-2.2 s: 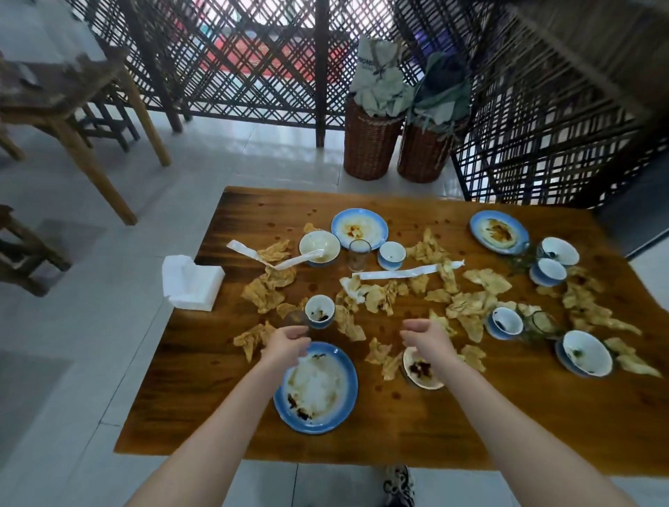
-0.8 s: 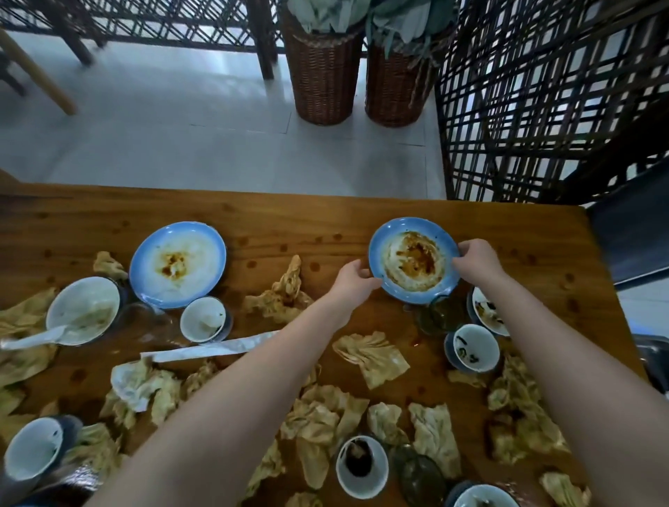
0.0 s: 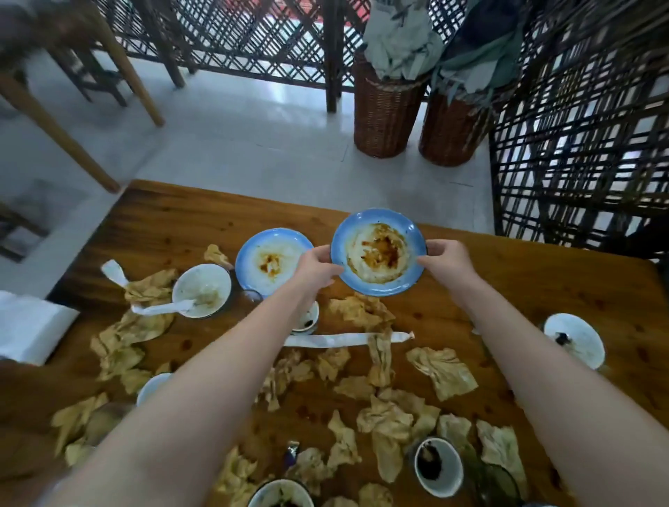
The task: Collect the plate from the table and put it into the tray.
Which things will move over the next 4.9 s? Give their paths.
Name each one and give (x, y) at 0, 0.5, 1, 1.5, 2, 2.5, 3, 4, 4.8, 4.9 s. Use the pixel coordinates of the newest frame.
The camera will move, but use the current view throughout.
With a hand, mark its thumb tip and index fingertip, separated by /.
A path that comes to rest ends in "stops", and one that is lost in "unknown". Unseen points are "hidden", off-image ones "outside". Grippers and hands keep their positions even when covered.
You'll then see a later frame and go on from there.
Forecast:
blue-rimmed plate with heavy brown sauce: (377, 252) (273, 248) (275, 256) (274, 242) (247, 277) (125, 470) outside outside outside outside
blue-rimmed plate with small orange stain: (274, 263) (274, 263) (274, 263) (265, 276) hidden hidden hidden hidden hidden hidden
left hand: (342, 270)/(348, 252) (229, 271)/(248, 251) (235, 259)/(240, 253) (237, 242)/(241, 227) (208, 275)/(216, 259) (65, 473)/(87, 440) outside outside outside outside
right hand: (414, 258)/(412, 245) (306, 257)/(303, 247) (305, 267)/(317, 255) (304, 257)/(310, 236) (292, 303)/(277, 278) (196, 490)/(168, 463) outside outside outside outside

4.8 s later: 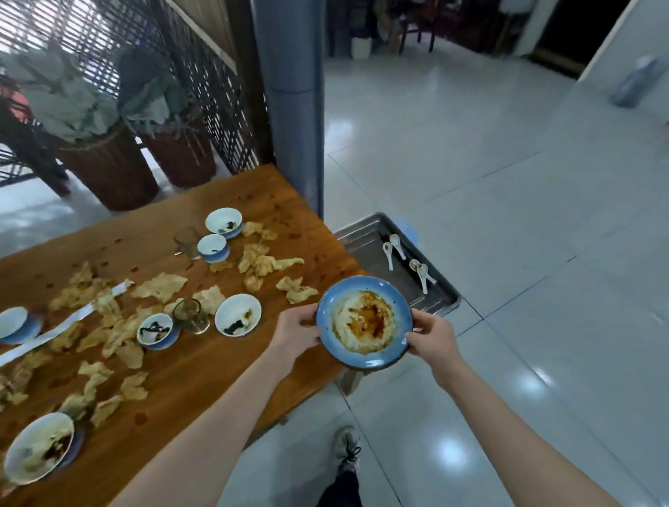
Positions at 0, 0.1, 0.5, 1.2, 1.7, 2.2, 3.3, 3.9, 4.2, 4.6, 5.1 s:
blue-rimmed plate with heavy brown sauce: (364, 321) (379, 302) (411, 256) (397, 251) (379, 273) (386, 271) stops
left hand: (330, 332)/(330, 310) (348, 310)/(348, 289) (384, 257)/(385, 240) (380, 258)/(380, 247) (364, 279)/(357, 276) (378, 282)/(366, 278) (322, 261)/(304, 249) (144, 473)/(108, 460) outside outside outside
right hand: (401, 343)/(391, 318) (415, 323)/(408, 298) (442, 275)/(435, 251) (421, 254)/(412, 243) (399, 273)/(392, 263) (402, 267)/(400, 259) (366, 226)/(357, 214) (208, 357)/(189, 343) (86, 459)/(60, 449) outside outside

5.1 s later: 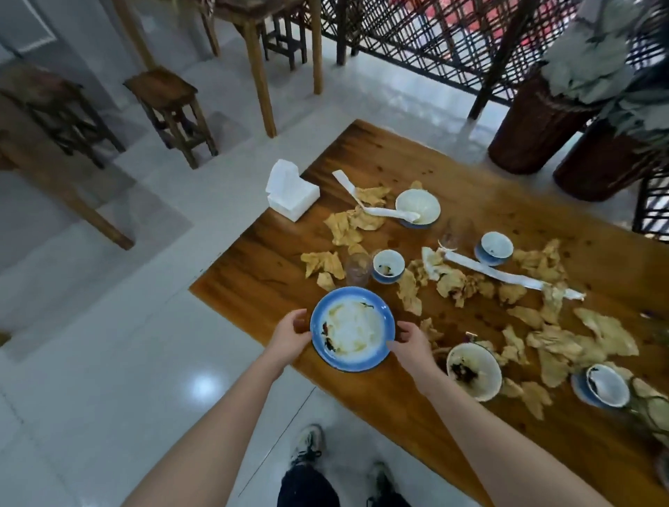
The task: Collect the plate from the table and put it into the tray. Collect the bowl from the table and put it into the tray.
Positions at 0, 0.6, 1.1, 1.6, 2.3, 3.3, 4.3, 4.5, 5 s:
blue-rimmed plate with dark specks: (352, 328) (396, 341) (580, 471) outside outside outside outside stops
left hand: (312, 333)/(304, 311) (358, 319)/(360, 301) (544, 429)/(555, 413) outside outside outside outside outside outside
right hand: (385, 341)/(397, 324) (433, 362)/(444, 344) outside outside outside outside outside outside outside

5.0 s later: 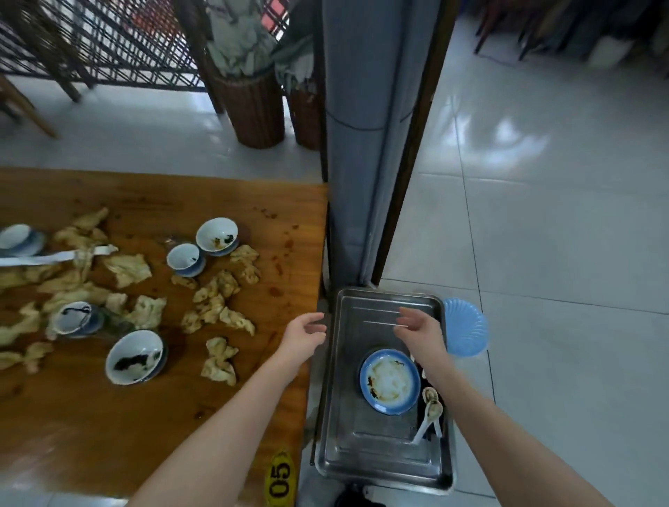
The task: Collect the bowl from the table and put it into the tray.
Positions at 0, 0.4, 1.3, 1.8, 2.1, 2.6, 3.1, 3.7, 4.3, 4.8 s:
white bowl with dark streak: (135, 358) (135, 358) (135, 358) (168, 305) (184, 248) (209, 225) (212, 225) (231, 243) (350, 315) (377, 324)
white bowl with small food scraps: (217, 235) (217, 235) (217, 235) (217, 235) (217, 235) (217, 235) (214, 245) (231, 266) (346, 338) (374, 344)
left hand: (322, 337)/(322, 315) (229, 330)/(236, 311) (111, 384)/(117, 353) (146, 329)/(152, 299) (173, 270)/(180, 246) (198, 245)/(202, 225) (206, 237)/(207, 227) (225, 252)/(229, 237) (341, 327)/(344, 308) (366, 326)/(368, 324)
right hand: (396, 329)/(398, 310) (317, 314)/(319, 289) (164, 376)/(181, 344) (183, 325)/(194, 301) (196, 266)/(197, 243) (216, 240)/(231, 223) (213, 247)/(221, 221) (228, 268)/(257, 242) (355, 348)/(367, 316) (383, 349)/(391, 325)

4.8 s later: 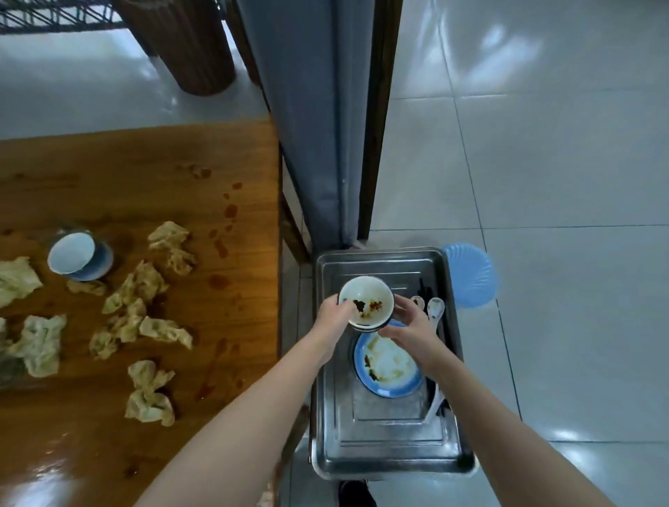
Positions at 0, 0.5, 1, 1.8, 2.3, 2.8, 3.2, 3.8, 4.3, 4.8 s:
white bowl with dark streak: (366, 301) (352, 293) stops
left hand: (353, 306)/(355, 301) (330, 276)/(333, 289) (332, 278)/(328, 284) (224, 290)/(228, 265) outside outside outside outside outside outside
right hand: (378, 334)/(384, 299) (361, 314)/(365, 291) (370, 311)/(380, 286) (327, 270)/(336, 234) (77, 293)/(99, 260) outside outside outside outside outside

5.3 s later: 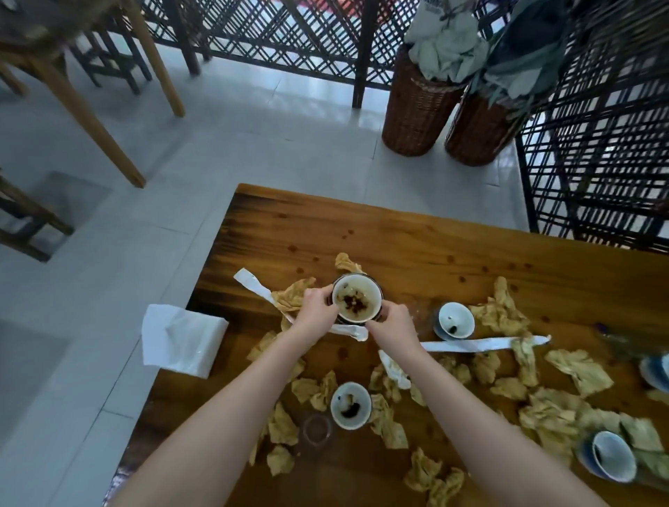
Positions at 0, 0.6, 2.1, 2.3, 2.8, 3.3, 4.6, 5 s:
white bowl with dark red sauce: (356, 298) (355, 299) outside outside outside outside outside outside
white bowl with pale residue: (356, 319) (355, 321) outside outside outside outside hidden hidden
left hand: (334, 303)/(343, 286) (342, 302)/(335, 285) outside outside outside outside outside outside
right hand: (366, 318)/(363, 310) (353, 325)/(376, 297) outside outside outside outside outside outside

